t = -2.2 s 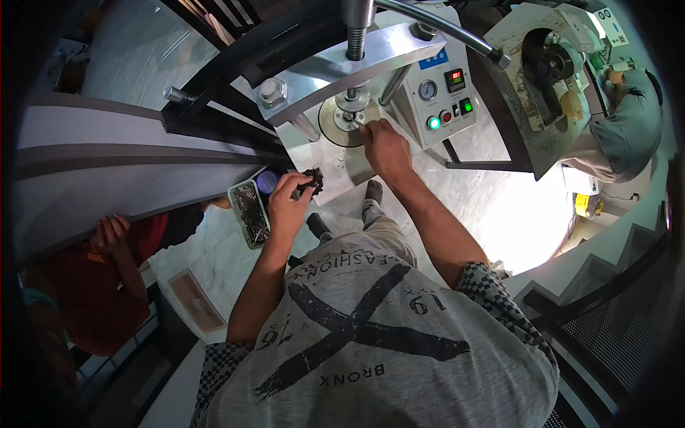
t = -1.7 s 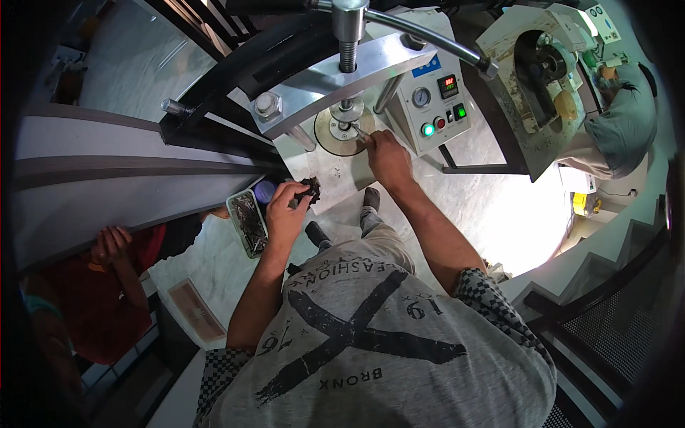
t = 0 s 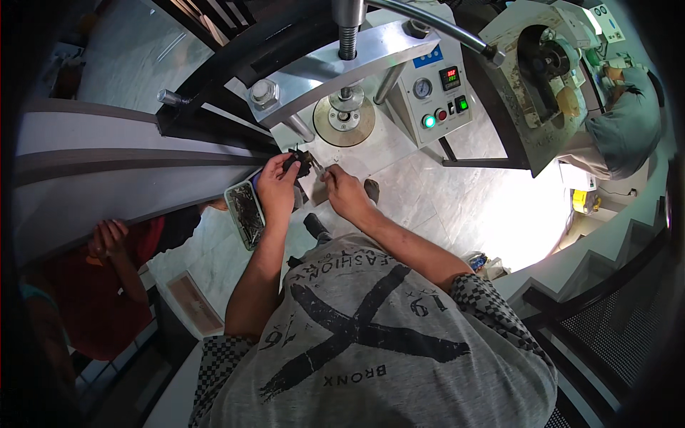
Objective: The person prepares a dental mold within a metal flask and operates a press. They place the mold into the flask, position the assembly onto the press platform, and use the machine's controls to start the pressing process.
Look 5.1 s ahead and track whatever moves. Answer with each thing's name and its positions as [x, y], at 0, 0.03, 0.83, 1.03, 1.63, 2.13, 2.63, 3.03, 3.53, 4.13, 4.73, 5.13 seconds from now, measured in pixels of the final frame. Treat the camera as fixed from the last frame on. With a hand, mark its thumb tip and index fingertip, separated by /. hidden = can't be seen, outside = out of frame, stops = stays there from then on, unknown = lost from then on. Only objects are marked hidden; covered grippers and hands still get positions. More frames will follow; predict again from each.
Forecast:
black cloth rag: [299, 163] [299, 162] [315, 195] [353, 195] [342, 196] [337, 115] [361, 119] [368, 137] [376, 135] [339, 118] [326, 169] [363, 162]
metal tweezers: [319, 167] [319, 167] [331, 192] [342, 193] [328, 203] [308, 227] [261, 231] [261, 235] [260, 233] [267, 276] [264, 271] [263, 271]
left hand: [297, 164]/[290, 155] [298, 164]/[291, 155] [314, 198]/[310, 185] [331, 193]/[337, 184] [321, 198]/[327, 188] [306, 225]/[314, 213] [259, 230]/[262, 219] [257, 231]/[259, 221] [257, 232]/[259, 222] [266, 273]/[267, 268] stops
right hand: [329, 174]/[328, 175] [328, 174]/[327, 175] [332, 200]/[328, 194] [342, 199]/[337, 186] [342, 205]/[338, 179] [347, 114]/[347, 101] [365, 118]/[363, 107] [376, 152]/[375, 138] [379, 148]/[382, 139] [354, 124]/[351, 114] [336, 187]/[334, 174] [359, 182]/[358, 171]

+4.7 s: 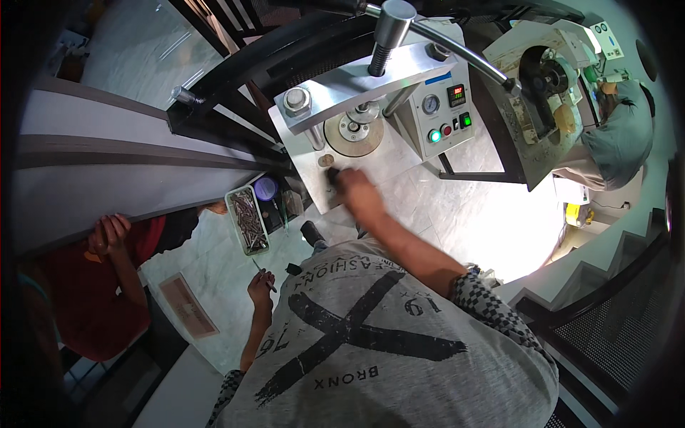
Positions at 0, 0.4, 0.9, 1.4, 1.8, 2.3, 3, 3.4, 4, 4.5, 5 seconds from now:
black cloth rag: [333, 178] [370, 172] [359, 225] [447, 167] [464, 172] [473, 176] [477, 146] [475, 146] [469, 163] [477, 157] [471, 161]
metal tweezers: [263, 276] [262, 277] [260, 272] [261, 268] [265, 269] [268, 257] [261, 259] [261, 263] [262, 257] [261, 260] [258, 265]
left hand: [265, 273]/[266, 270] [263, 274]/[264, 270] [262, 269]/[262, 265] [265, 264]/[267, 264] [269, 265]/[275, 268] [269, 253]/[274, 258] [260, 254]/[268, 259] [263, 257]/[270, 262] [261, 253]/[267, 261] [261, 257]/[267, 266] [261, 263]/[265, 270]
right hand: [342, 196]/[341, 183] [365, 192]/[364, 181] [374, 221]/[369, 211] [450, 170]/[452, 132] [470, 160]/[467, 141] [471, 162]/[475, 158] [473, 135]/[470, 146] [470, 137]/[467, 147] [477, 145]/[476, 132] [472, 145]/[475, 125] [474, 156]/[471, 125]

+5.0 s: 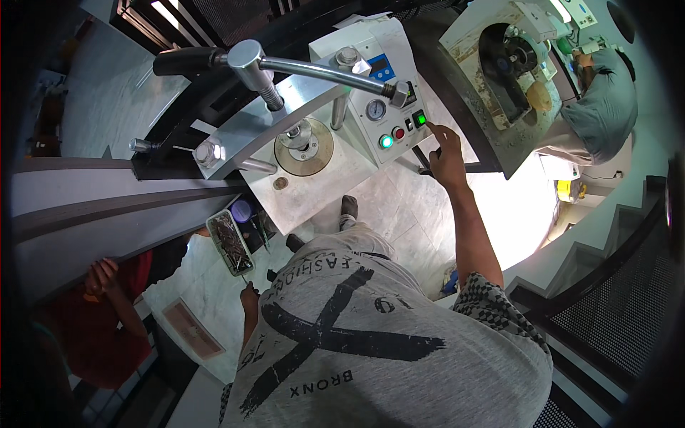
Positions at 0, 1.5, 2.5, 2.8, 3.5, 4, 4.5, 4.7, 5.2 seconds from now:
black cloth rag: [435, 160] [422, 160] [410, 168] [407, 170] [404, 169] [358, 204] [338, 206] [345, 191] [329, 187]
metal tweezers: [246, 282] [247, 286] [250, 282] [250, 280] [254, 280] [268, 258] [301, 208] [309, 204] [317, 198]
left hand: [248, 280]/[253, 287] [246, 284]/[254, 293] [248, 279]/[255, 288] [249, 276]/[256, 286] [252, 277]/[260, 286] [234, 248]/[244, 255] [322, 212]/[323, 214] [310, 202]/[318, 213] [321, 204]/[325, 207]
right hand: [438, 154]/[430, 123] [420, 154]/[418, 124] [406, 165]/[405, 134] [403, 168]/[403, 134] [403, 164]/[407, 138] [364, 209]/[359, 187] [335, 195]/[330, 187] [350, 183]/[349, 165] [328, 186]/[328, 182]

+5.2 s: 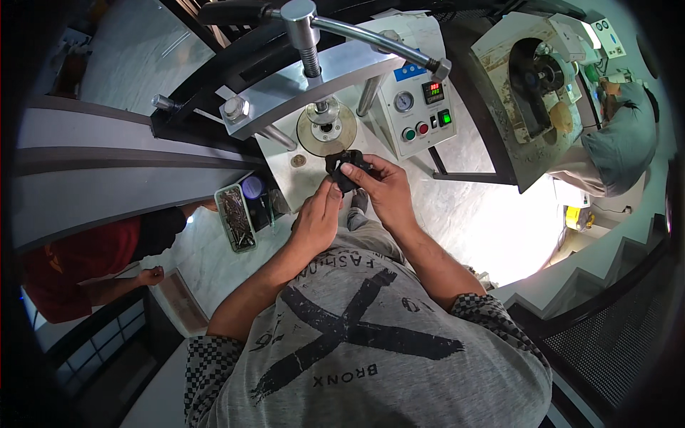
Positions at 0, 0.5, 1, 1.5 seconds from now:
black cloth rag: [347, 169] [378, 153] [396, 131] [342, 166]
left hand: [337, 185]/[339, 190] [333, 188]/[334, 209] [323, 183]/[335, 198] [332, 184]/[334, 188]
right hand: [347, 167]/[347, 164] [386, 146]/[382, 145] [413, 126]/[405, 124] [346, 167]/[339, 162]

